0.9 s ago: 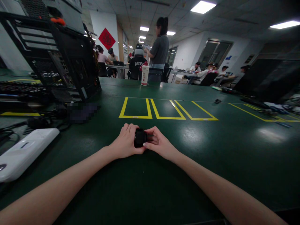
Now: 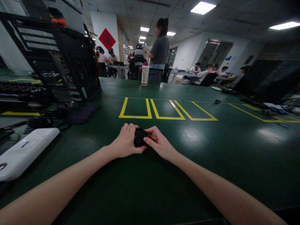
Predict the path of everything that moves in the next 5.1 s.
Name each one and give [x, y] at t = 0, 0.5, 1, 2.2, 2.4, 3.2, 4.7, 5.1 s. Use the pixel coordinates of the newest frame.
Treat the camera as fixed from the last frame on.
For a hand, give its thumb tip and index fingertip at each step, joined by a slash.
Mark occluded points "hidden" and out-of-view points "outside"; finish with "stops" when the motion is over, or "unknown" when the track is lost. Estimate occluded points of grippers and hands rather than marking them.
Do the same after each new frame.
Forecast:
right hand: [145, 139]/[144, 133] [145, 142]/[144, 134] [145, 145]/[144, 135] [145, 145]/[145, 134] [145, 142]/[145, 135] [145, 142]/[144, 132] [145, 143]/[145, 134] [145, 145]/[145, 134]

